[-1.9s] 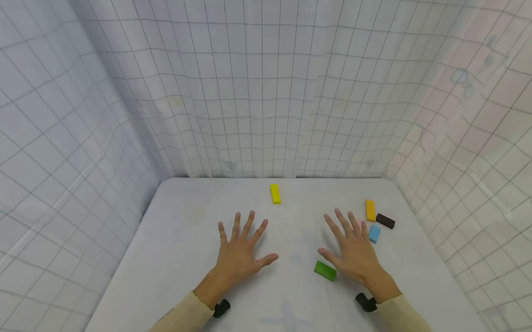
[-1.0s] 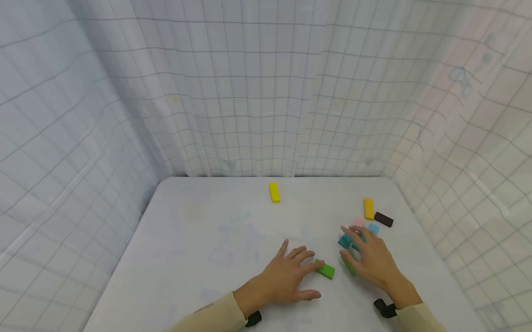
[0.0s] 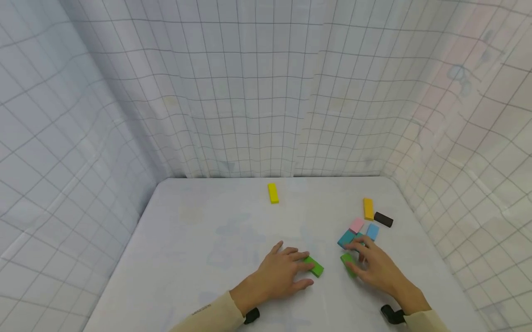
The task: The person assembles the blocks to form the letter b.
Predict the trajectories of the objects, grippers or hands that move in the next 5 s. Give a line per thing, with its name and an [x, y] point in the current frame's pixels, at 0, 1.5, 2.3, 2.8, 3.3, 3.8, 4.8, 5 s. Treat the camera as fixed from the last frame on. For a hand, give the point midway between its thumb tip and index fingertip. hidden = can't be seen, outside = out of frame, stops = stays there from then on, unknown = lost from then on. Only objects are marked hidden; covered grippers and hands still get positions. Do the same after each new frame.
green block: [314, 267] [273, 261] stops
green block: [349, 265] [349, 263] [349, 264] [349, 265] [349, 265] [347, 264] [330, 256] [324, 253]
left hand: [305, 274] [263, 269] [262, 271] stops
right hand: [336, 257] [336, 264] [336, 265] [337, 268] [339, 267] [337, 266] [322, 258] [317, 255]

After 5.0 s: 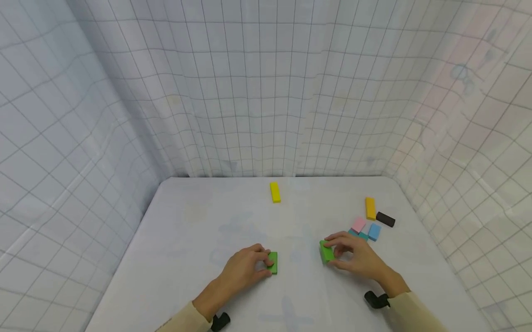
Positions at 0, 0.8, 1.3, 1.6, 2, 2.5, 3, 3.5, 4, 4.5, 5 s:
green block: [327, 252] [304, 243] [290, 239] [283, 238] [277, 239] [275, 240] stops
right hand: [319, 254] [296, 245] [281, 241] [275, 240] [268, 241] [266, 242] stops

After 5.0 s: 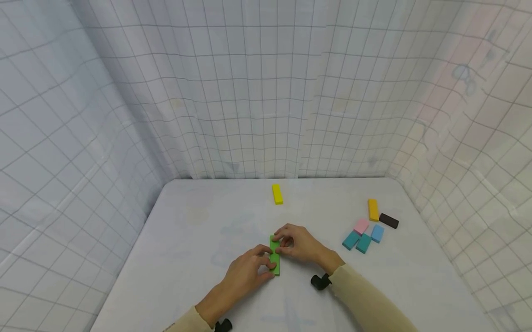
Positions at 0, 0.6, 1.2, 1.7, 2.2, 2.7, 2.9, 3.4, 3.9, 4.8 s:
yellow block: [278, 194] [278, 194] [278, 194] [278, 194] [277, 195] [279, 201] [279, 202] [280, 205] [281, 206] [280, 211]
right hand: [267, 246] [269, 239] [269, 217] [271, 204] [270, 202] [272, 208] [272, 210] [271, 210] [272, 209] [272, 215]

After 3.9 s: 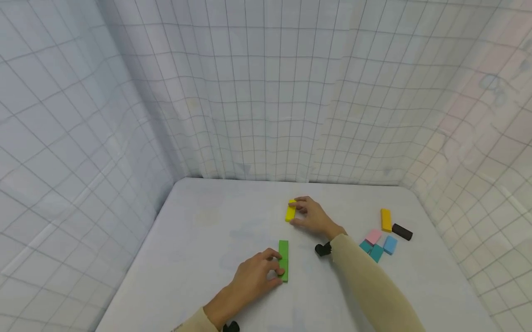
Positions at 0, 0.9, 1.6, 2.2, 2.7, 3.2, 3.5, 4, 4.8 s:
yellow block: [291, 210] [290, 216] [287, 222] [285, 224] stops
right hand: [282, 213] [281, 218] [278, 226] [275, 228] stops

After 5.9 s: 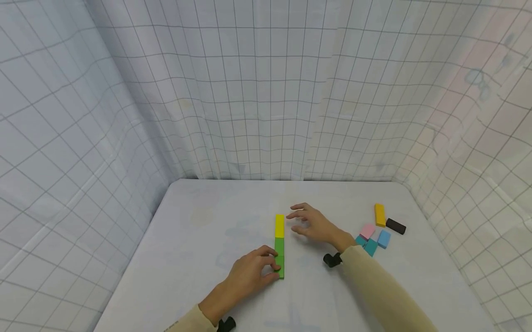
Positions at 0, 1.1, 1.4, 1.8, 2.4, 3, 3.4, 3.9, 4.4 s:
right hand: [281, 223] [326, 217] [338, 216] [355, 215] [369, 213] [367, 215] stops

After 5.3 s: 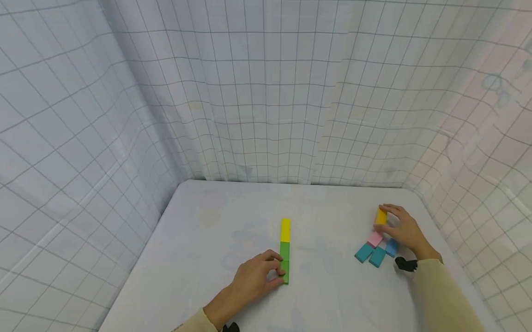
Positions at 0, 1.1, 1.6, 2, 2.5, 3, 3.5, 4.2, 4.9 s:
orange block: [381, 218] [364, 215] [357, 213] [349, 213] [337, 212] [327, 212] [318, 211] [305, 208] [294, 207]
right hand: [367, 216] [351, 213] [344, 212] [336, 211] [324, 211] [314, 211] [306, 210] [292, 207] [282, 206]

